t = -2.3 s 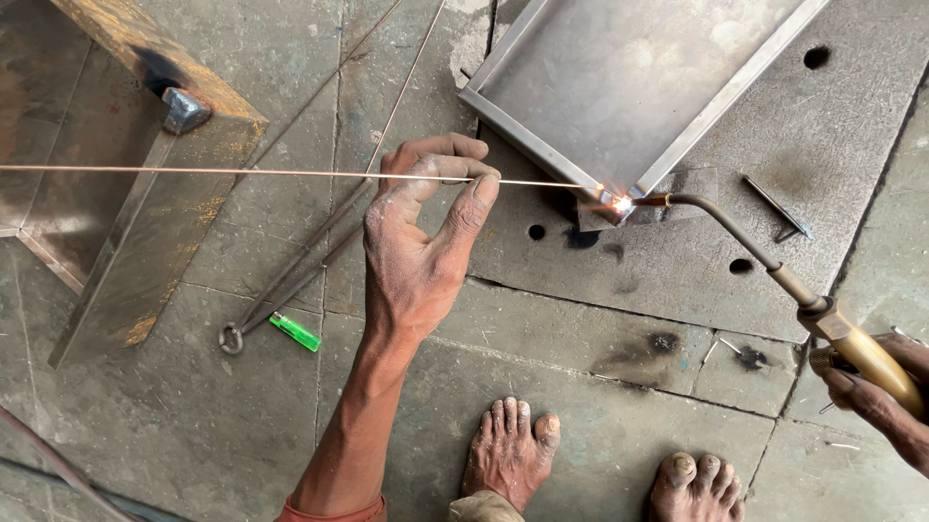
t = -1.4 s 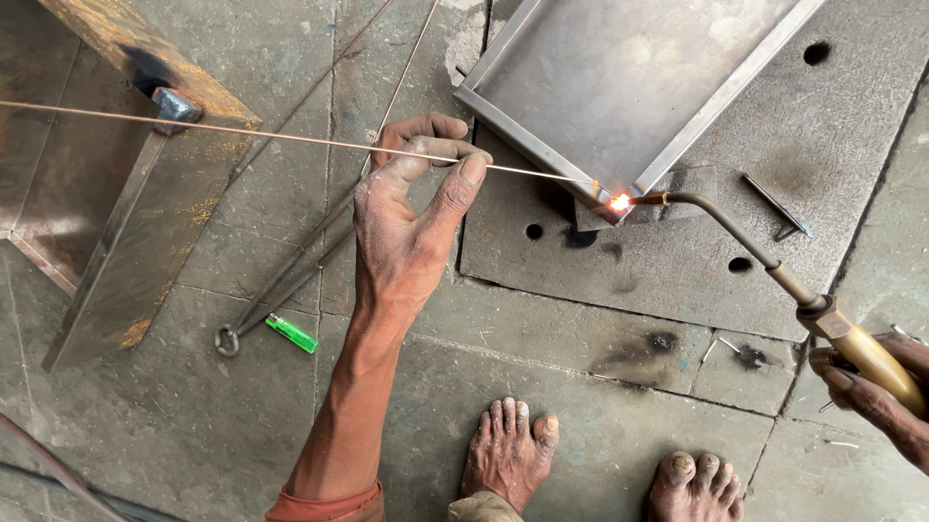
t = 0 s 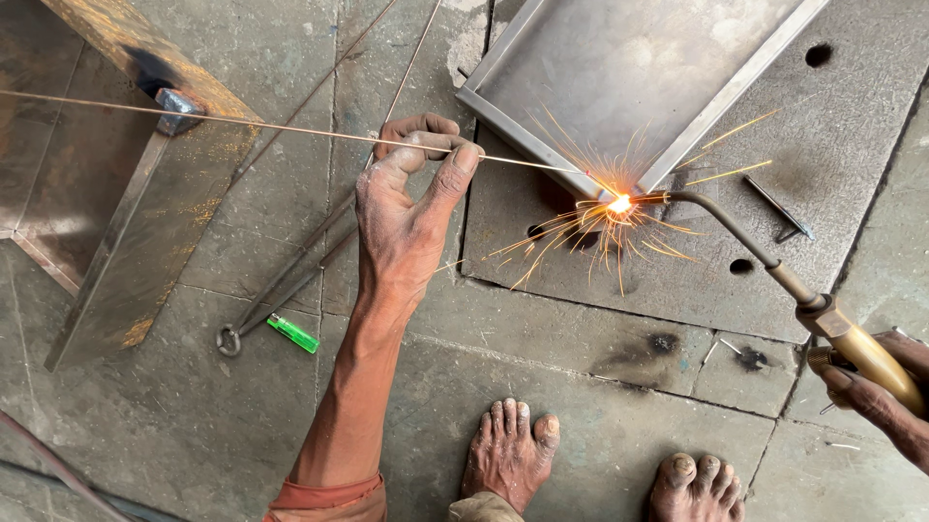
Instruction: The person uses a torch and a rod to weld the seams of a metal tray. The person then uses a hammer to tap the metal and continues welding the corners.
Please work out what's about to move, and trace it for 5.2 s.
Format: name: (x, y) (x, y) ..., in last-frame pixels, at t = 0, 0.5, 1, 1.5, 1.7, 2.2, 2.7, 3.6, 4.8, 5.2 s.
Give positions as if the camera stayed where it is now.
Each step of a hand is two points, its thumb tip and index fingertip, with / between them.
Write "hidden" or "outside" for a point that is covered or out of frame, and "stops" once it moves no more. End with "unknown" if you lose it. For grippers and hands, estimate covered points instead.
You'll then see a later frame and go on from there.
brass gas welding torch: (813, 306) (832, 297) (817, 309) (789, 293) (793, 298) (796, 299) (798, 299) (791, 302) (792, 312) (792, 322)
thin filler rod: (298, 129) (291, 150) (406, 297) (373, 302) (375, 302) (375, 298) (377, 295) (377, 292) (370, 287) (365, 283)
left hand: (478, 155)/(474, 153) (448, 144)/(452, 144) (499, 284)/(490, 261) (458, 289)/(458, 271) (460, 289)/(458, 269) (460, 285)/(459, 267) (465, 285)/(464, 266) (478, 282)/(476, 263) (461, 273)/(462, 254) (449, 270)/(451, 255)
right hand: (826, 379)/(834, 361) (823, 381)/(832, 365) (832, 381)/(828, 359) (795, 368)/(792, 347) (802, 374)/(799, 351) (811, 374)/(807, 352) (813, 376)/(807, 350) (813, 377)/(805, 352) (809, 383)/(799, 360) (805, 403)/(805, 374)

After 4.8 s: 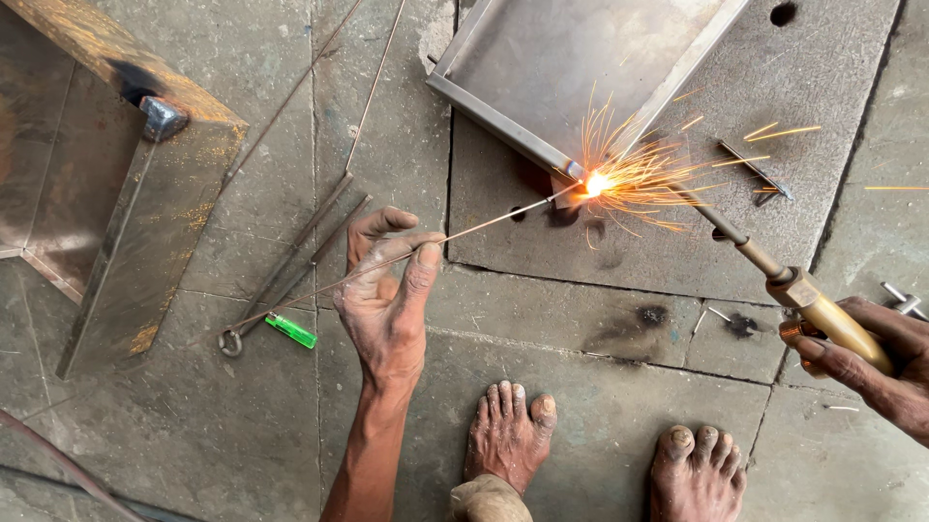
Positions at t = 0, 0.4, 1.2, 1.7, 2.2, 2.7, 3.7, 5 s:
brass gas welding torch: (785, 281) (787, 292) (772, 318) (779, 311) (783, 306) (821, 302) hidden hidden
thin filler rod: (356, 274) (351, 271) (333, 270) (330, 270) (330, 271) (324, 267) (390, 238) (390, 238)
rectangular metal tray: (597, 51) (597, 51) (597, 51) (597, 51) (597, 51) (597, 51) outside outside
long iron tongs: (296, 267) (296, 267) (296, 267) (296, 267) (296, 267) (296, 267) hidden (230, 209)
left hand: (437, 254)/(439, 236) (426, 251)/(429, 238) (413, 244)/(415, 228) (411, 245)/(413, 228) (409, 243)/(411, 226) (397, 245)/(403, 238) outside (256, 186)/(246, 174)
right hand: (805, 351)/(796, 330) (803, 372)/(803, 344) (800, 382)/(807, 346) (796, 375)/(806, 340) (797, 376)/(811, 337) (809, 377)/(820, 344) (547, 366)/(553, 358) (663, 413)/(674, 402)

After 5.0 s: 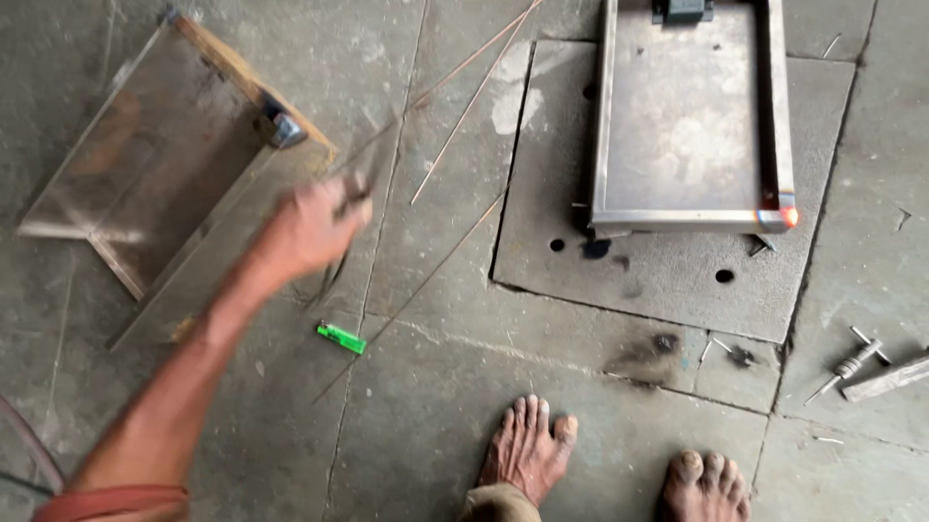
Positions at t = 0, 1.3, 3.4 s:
rectangular metal tray: (690, 101) (690, 101) (743, 153)
long iron tongs: (348, 218) (612, 118) (734, 180)
left hand: (369, 206)/(359, 199) outside (850, 42)/(837, 65)
right hand: (655, 478)/(666, 467) (675, 480)/(688, 462) outside/(816, 506)

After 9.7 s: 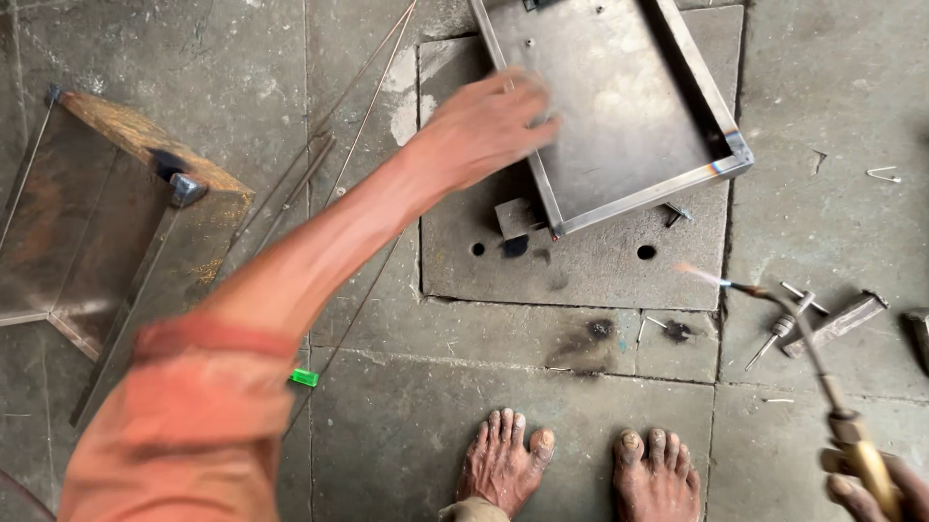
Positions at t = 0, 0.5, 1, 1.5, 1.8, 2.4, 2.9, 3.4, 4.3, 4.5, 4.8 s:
brass gas welding torch: (842, 418) outside (850, 397) (805, 391) (762, 356) stops
rectangular metal tray: (602, 94) (500, 120) (472, 128) (496, 112) (472, 118) (468, 143) (464, 156) (467, 164) (460, 164) (438, 154) (440, 158)
ball-peen hammer: outside outside outside outside outside (675, 332) (631, 315) (653, 297) (656, 293) (685, 281) (644, 287)
left hand: (510, 121)/(537, 109) (491, 195)/(491, 191) (506, 217)/(496, 196) (470, 221)/(449, 190) (467, 234)/(456, 194) (432, 236)/(449, 224) (442, 234)/(452, 230) (446, 236)/(459, 229) (445, 244)/(459, 234) stops
right hand: (729, 464)/(737, 445) (622, 445)/(636, 434) (734, 450)/(739, 430) (775, 458)/(791, 437) (611, 446)/(622, 438) (648, 437)/(653, 389) (715, 347)/(667, 298) (730, 315)/(708, 273) (666, 344)/(642, 361) (698, 331)/(660, 348) (653, 333)/(620, 348)

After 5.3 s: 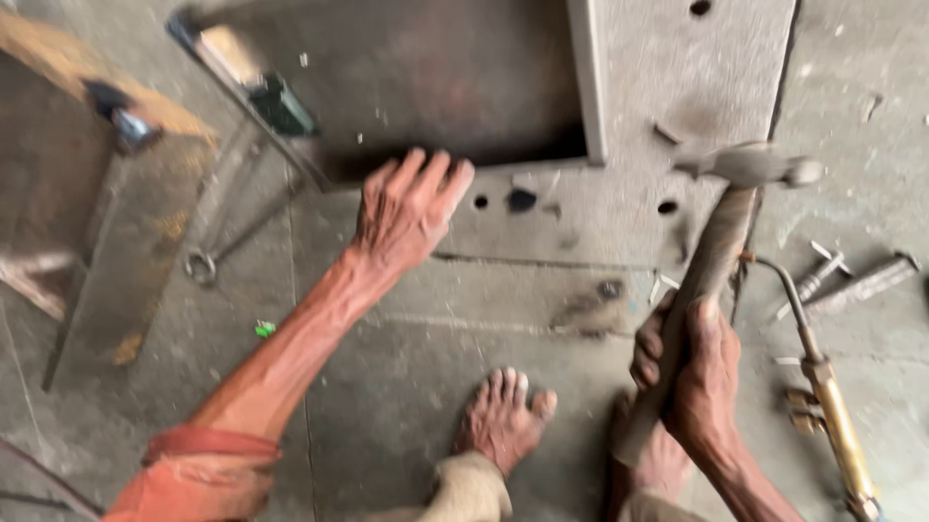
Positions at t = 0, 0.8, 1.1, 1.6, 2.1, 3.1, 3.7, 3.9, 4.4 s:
brass gas welding torch: (814, 362) (814, 362) (814, 362) (814, 362) (814, 362) (620, 368) (657, 362) (733, 348) outside
rectangular metal tray: (414, 80) (477, 89) (467, 87) (448, 75) (534, 68) (500, 42) stops
ball-peen hammer: (711, 261) (683, 306) (668, 305) (728, 258) outside hidden hidden hidden hidden
left hand: (448, 199)/(457, 178) (429, 174)/(444, 171) (432, 170)/(443, 166) (423, 173)/(438, 169) (459, 126)/(474, 128) (655, 418)/(664, 410) (650, 430)/(661, 427) (630, 406)/(628, 395) (362, 235)/(353, 218)
right hand: (695, 308)/(652, 315) (755, 315)/(723, 261) (731, 303)/(705, 252) (714, 288)/(662, 308) (900, 399)/(928, 385) (664, 458)/(687, 403) (721, 403)/(715, 361) (708, 402)/(705, 369) (686, 412)/(697, 386)

